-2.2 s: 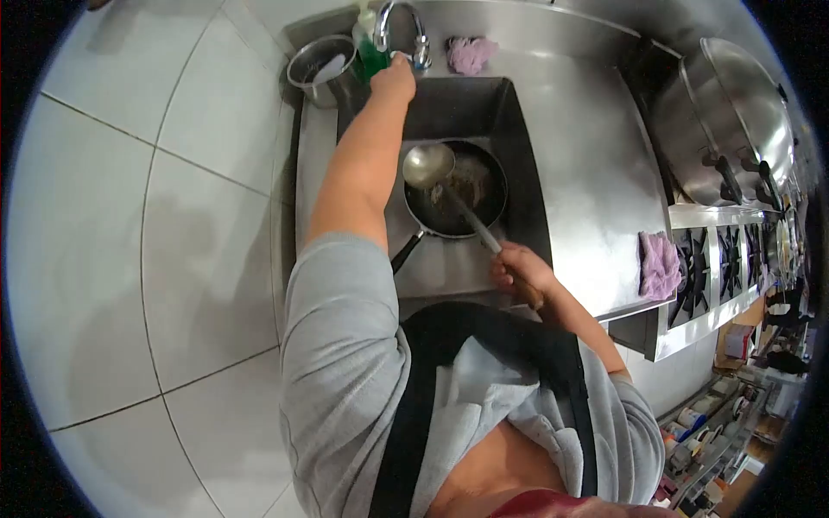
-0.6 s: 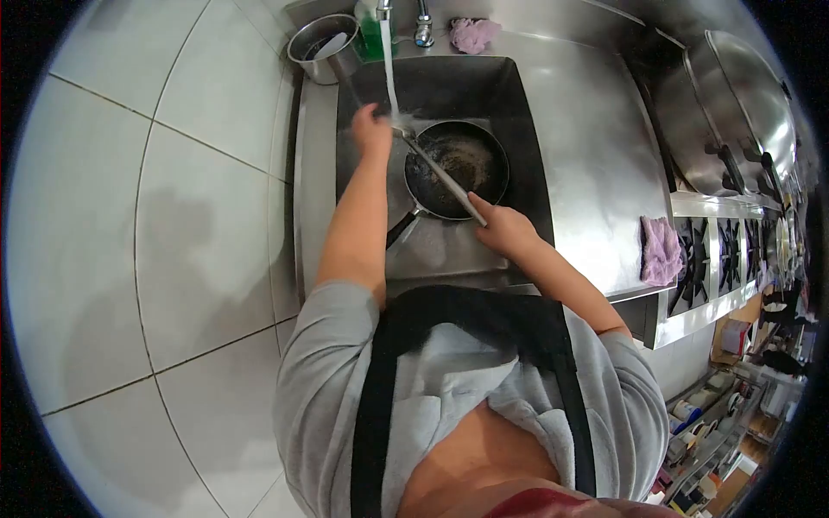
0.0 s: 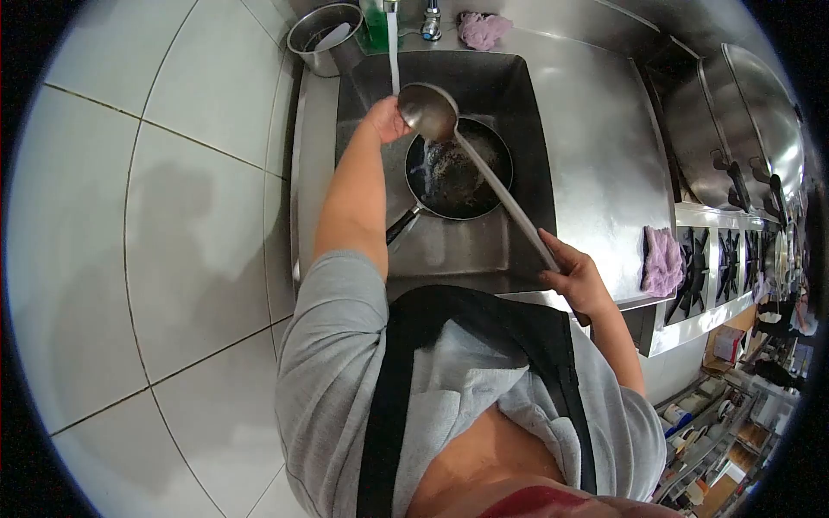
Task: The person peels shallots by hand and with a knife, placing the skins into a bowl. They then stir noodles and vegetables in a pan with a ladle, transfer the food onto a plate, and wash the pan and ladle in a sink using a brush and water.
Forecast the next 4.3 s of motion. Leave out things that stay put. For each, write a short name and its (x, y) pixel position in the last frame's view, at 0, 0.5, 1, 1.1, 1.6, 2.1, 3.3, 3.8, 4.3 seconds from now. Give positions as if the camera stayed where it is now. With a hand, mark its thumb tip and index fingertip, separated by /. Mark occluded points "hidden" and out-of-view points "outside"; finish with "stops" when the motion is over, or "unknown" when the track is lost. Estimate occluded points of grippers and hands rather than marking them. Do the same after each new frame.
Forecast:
steel ladle with wooden handle: (487, 175) (539, 98) (524, 90) (522, 87) (528, 101) stops
red and black frying pan: (459, 168) (459, 168) (457, 155) (453, 151) (414, 134) (405, 168) (428, 154) stops
bamboo pot brush: hidden hidden hidden hidden hidden hidden (440, 187) (467, 168) (466, 151)
left hand: (410, 95)/(420, 98) (406, 129)/(401, 143) (434, 198)/(433, 206) (434, 180)/(432, 187) (397, 227)/(385, 215) (400, 234)/(391, 244) (395, 224)/(385, 217) (389, 224)/(383, 216) (391, 231)/(385, 222)
right hand: (544, 272)/(541, 230) (567, 173)/(565, 137) (569, 156)/(567, 126) (562, 150)/(558, 127) unknown

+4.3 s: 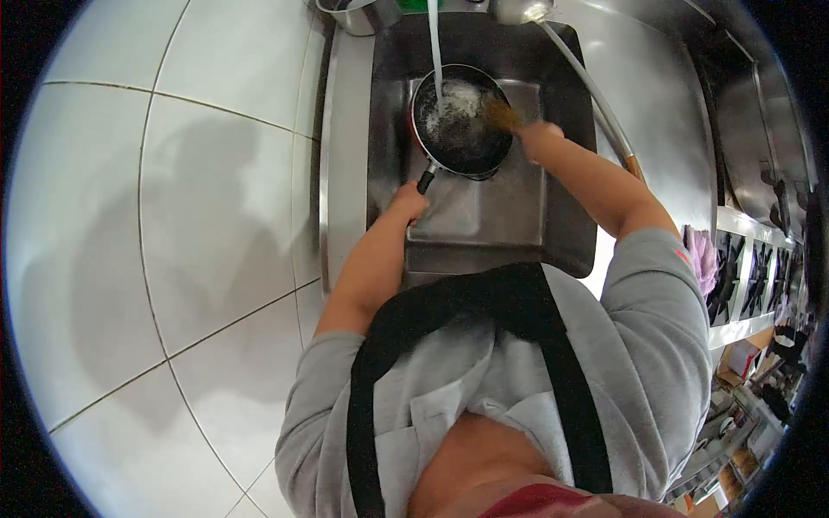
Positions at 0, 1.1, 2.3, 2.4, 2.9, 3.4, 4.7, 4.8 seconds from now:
red and black frying pan: (461, 120) (461, 126) (485, 188) (485, 213) (450, 200) hidden (571, 266) (591, 342)
bamboo pot brush: (509, 120) (484, 165) (501, 53) (558, 76) hidden hidden hidden hidden
left hand: (426, 198)/(419, 189) (427, 202)/(421, 195) (435, 229)/(443, 237) (416, 263)/(426, 273) (390, 296)/(407, 296) unknown
right hand: (538, 147)/(522, 120) (508, 179)/(490, 160) (584, 179)/(565, 98) (615, 187)/(609, 124) unknown

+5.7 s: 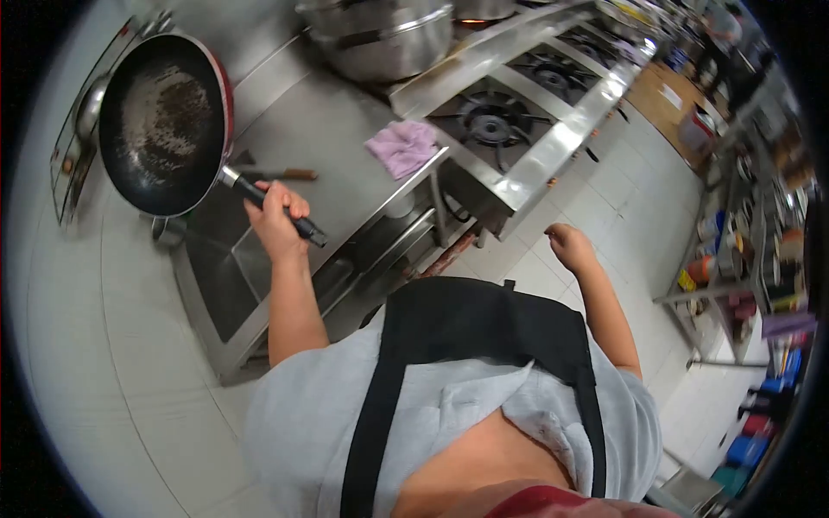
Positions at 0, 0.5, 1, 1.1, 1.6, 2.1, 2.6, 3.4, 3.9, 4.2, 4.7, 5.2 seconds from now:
steel ladle with wooden handle: (256, 175) (256, 175) (258, 165) (258, 163) (464, 162) (657, 185) (638, 95) (597, 65) stops
red and black frying pan: (166, 126) (177, 204) (167, 203) (165, 188) (345, 1) (558, 33) (570, 55) stops
left hand: (279, 179)/(269, 180) (235, 248)/(232, 250) (229, 270)/(224, 268) (229, 257)/(223, 253) (391, 138)/(382, 129) (573, 104)/(568, 101) (586, 92)/(583, 94) (582, 78)/(570, 67) (662, 71)/(651, 60) (643, 61)/(633, 52) (648, 63)/(644, 55) (691, 63)/(689, 63)
right hand: (552, 234)/(547, 228) (342, 172)/(335, 165) (294, 167)/(293, 159) (298, 170)/(300, 162) (533, 213)/(538, 212) (644, 250)/(648, 254) (657, 141)/(655, 144) (651, 97)/(643, 108) (678, 119)/(674, 125) (695, 141)/(694, 147) (701, 135)/(700, 140) (696, 82)/(694, 84)

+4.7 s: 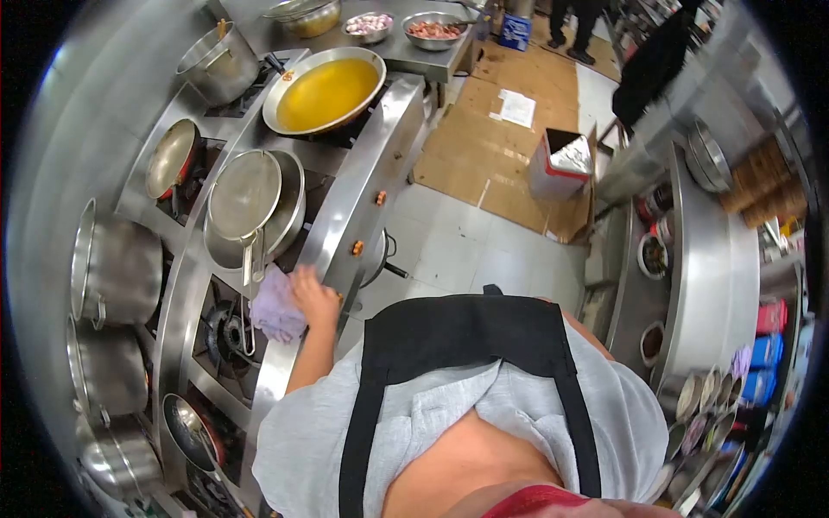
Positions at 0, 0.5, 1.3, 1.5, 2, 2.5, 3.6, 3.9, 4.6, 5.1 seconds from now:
lavender cloth: (277, 306) (285, 299) (285, 299) (285, 299) (285, 299) (285, 299) (277, 322) (295, 256) (316, 205) (316, 205)
small black-handled knife: (459, 23) (459, 23) (451, 17) (440, 24) (441, 14) (434, 18) (445, 6) (447, 3) (458, 9) (466, 9)
left hand: (322, 285)/(309, 268) (463, 156)/(460, 155) (450, 34)/(446, 27) (440, 11)/(436, 9) (440, 74)/(430, 82) (331, 250)/(314, 276) (283, 295)/(266, 316) (317, 241)/(311, 256) (451, 25)/(452, 24) (436, 14)/(434, 16)
right hand: (525, 300)/(528, 300) (509, 159)/(506, 160) (461, 20)/(455, 18) (446, 19)/(439, 17) (447, 9)/(438, 10) (439, 18)/(432, 19) (441, 5)/(441, 7) (440, 0)/(438, 5) (454, 1)/(447, 6) outside/(445, 2)

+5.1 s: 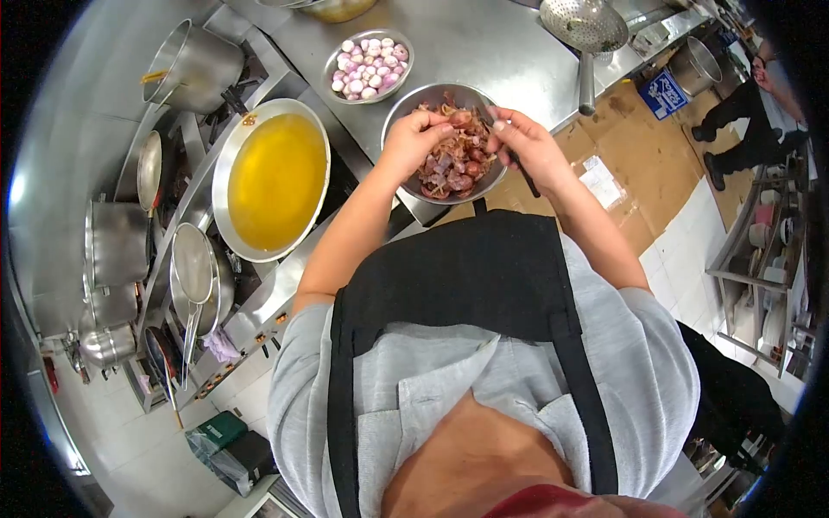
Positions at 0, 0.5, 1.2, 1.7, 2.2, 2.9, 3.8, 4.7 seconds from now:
small black-handled knife: (513, 153) (451, 136) (444, 142) (448, 155) (452, 150) (470, 141) (456, 155) (452, 149)
small shallot: (442, 124) (424, 129) (420, 127) (423, 134) (430, 127) (418, 131) (429, 128) (431, 138)
left hand: (453, 127)/(453, 123) (428, 124)/(433, 116) (421, 126)/(415, 120) (417, 134)/(415, 124) (421, 127)/(420, 118) (423, 133)/(419, 106) (425, 124)/(429, 114) (430, 138)/(426, 126)
right hand: (495, 121)/(483, 111) (452, 139)/(441, 113) (437, 138)/(427, 124) (442, 145)/(430, 133) (449, 137)/(435, 127) (459, 130)/(452, 111) (447, 151)/(439, 125) (443, 134)/(431, 123)

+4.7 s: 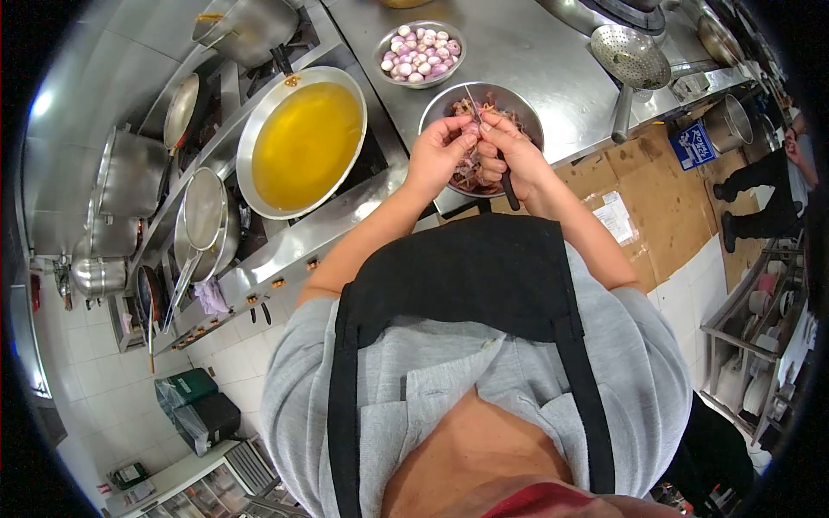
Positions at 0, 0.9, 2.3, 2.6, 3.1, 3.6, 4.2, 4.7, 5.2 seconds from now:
small black-handled knife: (490, 142) (481, 147) (501, 147) (503, 150) (498, 158) (500, 157) (520, 167) (491, 156) (488, 154)
small shallot: (471, 128) (456, 121) (462, 124) (462, 129) (467, 127) (466, 131) stops
left hand: (470, 127)/(469, 116) (451, 115)/(460, 107) (454, 120)/(462, 110) (457, 122)/(460, 116) (465, 125)/(464, 112) (461, 127)/(462, 114) stops
right hand: (484, 126)/(474, 114) (475, 145)/(466, 117) (495, 131)/(482, 112) (498, 134)/(487, 114) (490, 144)/(481, 118) (495, 143)/(486, 121) (504, 139)/(500, 116) (485, 154)/(477, 124) (486, 153)/(478, 124)

